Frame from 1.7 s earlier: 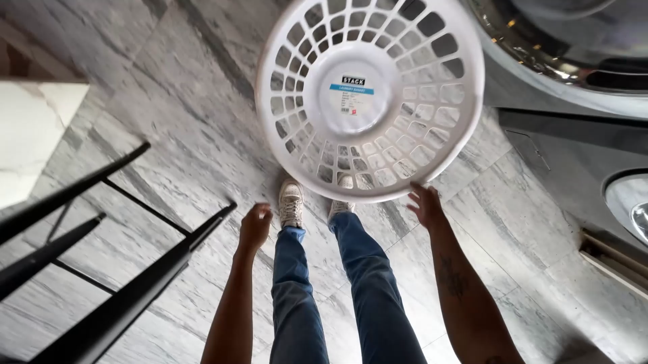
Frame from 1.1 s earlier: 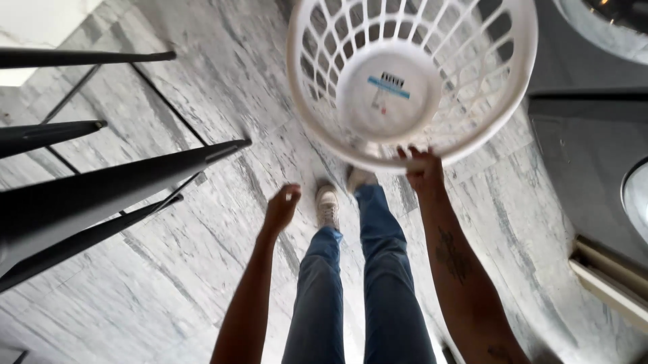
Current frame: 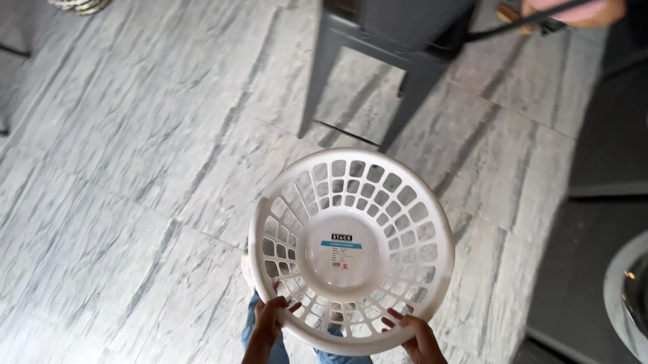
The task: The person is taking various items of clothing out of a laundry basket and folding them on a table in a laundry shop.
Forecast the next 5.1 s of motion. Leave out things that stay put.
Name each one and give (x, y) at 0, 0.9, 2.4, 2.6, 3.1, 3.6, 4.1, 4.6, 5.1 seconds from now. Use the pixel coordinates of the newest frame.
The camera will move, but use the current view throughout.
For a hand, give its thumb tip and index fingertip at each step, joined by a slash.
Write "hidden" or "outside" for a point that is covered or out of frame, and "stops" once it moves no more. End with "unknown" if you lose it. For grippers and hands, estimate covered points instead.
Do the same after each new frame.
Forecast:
round white laundry basket: (348, 251) outside outside stops
left hand: (288, 304)/(279, 284) (115, 68)/(112, 77) outside outside outside outside outside outside outside
right hand: (400, 322)/(404, 306) (227, 74)/(238, 71) outside outside outside outside outside outside outside

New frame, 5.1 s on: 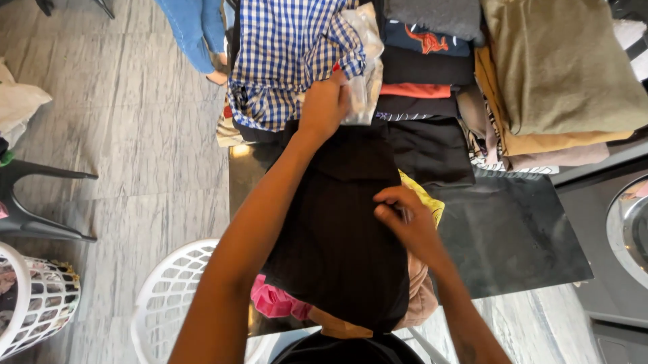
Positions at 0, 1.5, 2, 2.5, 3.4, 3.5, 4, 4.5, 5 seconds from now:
black trousers: (339, 233) (466, 132) (539, 204) (605, 268) (488, 250) (446, 251) (406, 257) (406, 257) (487, 226)
bundle of pink, tan and yellow clothes: (339, 303) (339, 303) (348, 248) (350, 252) (334, 267) (303, 262) (278, 249) (292, 250) (300, 250)
clear plastic bag: (356, 81) hidden (345, 128) stops
left hand: (348, 89)/(344, 89) (339, 217)/(322, 182) (329, 247)/(279, 210) (323, 252)/(316, 246) (295, 288)/(291, 286) (264, 280)/(264, 273) (253, 241)/(220, 209) (304, 244)/(287, 223) (264, 251)/(230, 214)
right hand: (375, 209)/(376, 197) (561, 113)/(559, 89) unknown

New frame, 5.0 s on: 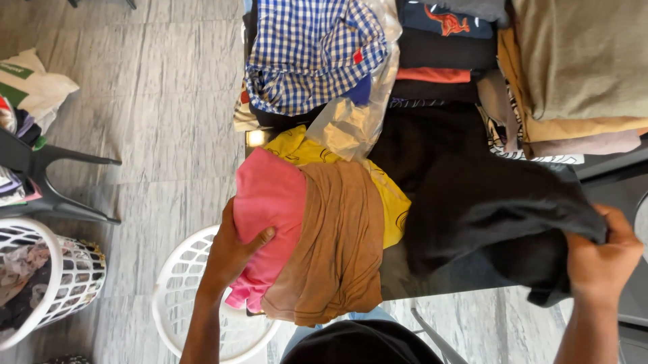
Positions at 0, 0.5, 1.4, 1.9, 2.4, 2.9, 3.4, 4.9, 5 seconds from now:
black trousers: (501, 217) (513, 206) (513, 206) (513, 206) (513, 206) (513, 206) (500, 208) (313, 234) (306, 236)
bundle of pink, tan and yellow clothes: (309, 231) (299, 256) (331, 241) (221, 301) (232, 325) (233, 296) stops
left hand: (274, 228)/(243, 194) (266, 258)/(268, 244) (307, 254)/(324, 243) (184, 337)/(198, 308) (177, 329)/(189, 327) (271, 232)/(274, 231) (345, 186)/(348, 171) (378, 281)/(365, 217) (375, 271)/(369, 199)
right hand: (571, 220)/(582, 208) (319, 254)/(352, 216) (378, 244)/(381, 201) (226, 319)/(234, 262) (200, 314)/(212, 304) (392, 265)/(387, 259) (502, 232)/(502, 229) (398, 231)/(419, 210) (393, 231)/(402, 218)

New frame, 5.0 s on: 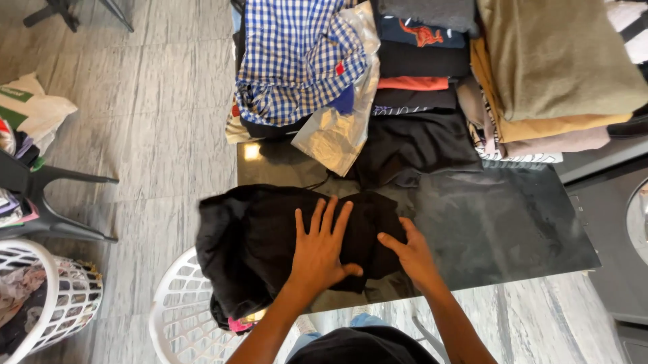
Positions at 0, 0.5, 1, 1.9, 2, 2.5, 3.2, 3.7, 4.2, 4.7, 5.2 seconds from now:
black trousers: (299, 245) (336, 238) (364, 238) (281, 317) (229, 346) (187, 281) (221, 278) (202, 293) (200, 241) (188, 259) (199, 298)
left hand: (360, 273)/(351, 202) (199, 228)/(216, 211) (206, 243)/(197, 224) outside outside outside outside outside outside outside outside
right hand: (375, 233)/(384, 220) (482, 234)/(491, 226) (510, 235)/(535, 211) outside outside (114, 341)/(100, 322) outside/(177, 362) outside (172, 266)/(174, 263) outside/(70, 318) outside

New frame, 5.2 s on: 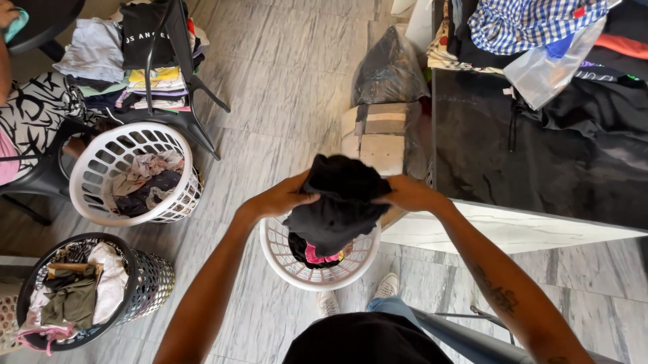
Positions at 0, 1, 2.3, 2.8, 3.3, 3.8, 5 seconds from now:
black trousers: (339, 202) (344, 253) (520, 174) (507, 183) (527, 142) (534, 116) (523, 142)
left hand: (322, 197)/(330, 170) (300, 223)/(294, 229) (507, 77)/(473, 56) (523, 142)/(493, 143) (515, 81)/(506, 70) (509, 52)/(513, 35) (489, 95)/(454, 102)
right hand: (373, 200)/(375, 205) (385, 215)/(399, 199) (616, 100)/outside (543, 150)/(536, 162) (592, 93)/(599, 77) (614, 68)/(631, 55) (581, 127)/(583, 120)

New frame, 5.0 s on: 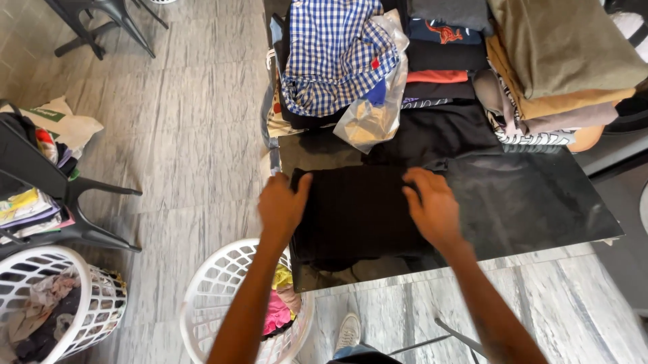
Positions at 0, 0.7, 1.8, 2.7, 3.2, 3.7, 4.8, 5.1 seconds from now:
black trousers: (359, 214) (353, 236) (461, 246) (463, 178) (508, 183) (568, 190) (379, 57) (379, 57)
clear plastic bag: (373, 109) (373, 109) (373, 109) (373, 109) (380, 103) (393, 169) (368, 205) (341, 214)
left hand: (312, 176)/(289, 183) (337, 221)/(314, 221) (396, 186)/(401, 192) (320, 39)/(305, 20) (386, 118)/(389, 103) (385, 242)/(383, 239) (362, 202)/(356, 177) (256, 267)/(261, 261)
right hand: (406, 188)/(406, 180) (373, 211)/(403, 213) (506, 253)/(490, 240) (488, 175)/(481, 158) unknown

